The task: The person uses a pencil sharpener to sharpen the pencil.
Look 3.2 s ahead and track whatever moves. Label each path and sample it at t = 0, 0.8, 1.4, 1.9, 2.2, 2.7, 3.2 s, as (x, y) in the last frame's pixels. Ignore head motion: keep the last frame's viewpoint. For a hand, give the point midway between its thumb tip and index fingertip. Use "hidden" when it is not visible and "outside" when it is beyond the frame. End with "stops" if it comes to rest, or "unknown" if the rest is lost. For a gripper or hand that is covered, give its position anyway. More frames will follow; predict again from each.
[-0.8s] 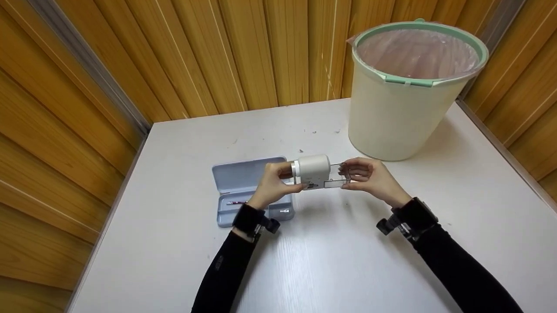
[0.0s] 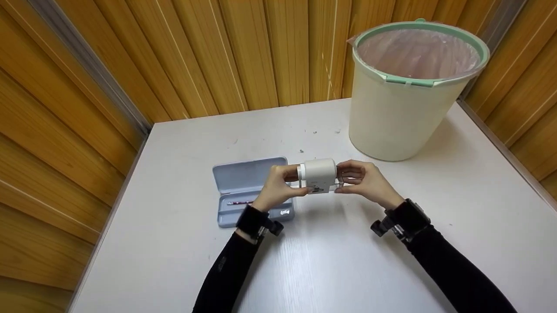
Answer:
white hand-crank pencil sharpener: (319, 175) (321, 176) (324, 177) (325, 177) (327, 179) (332, 182) (333, 187)
left hand: (317, 183) (319, 184) (321, 185) (323, 186) (325, 188) (312, 171) (260, 162)

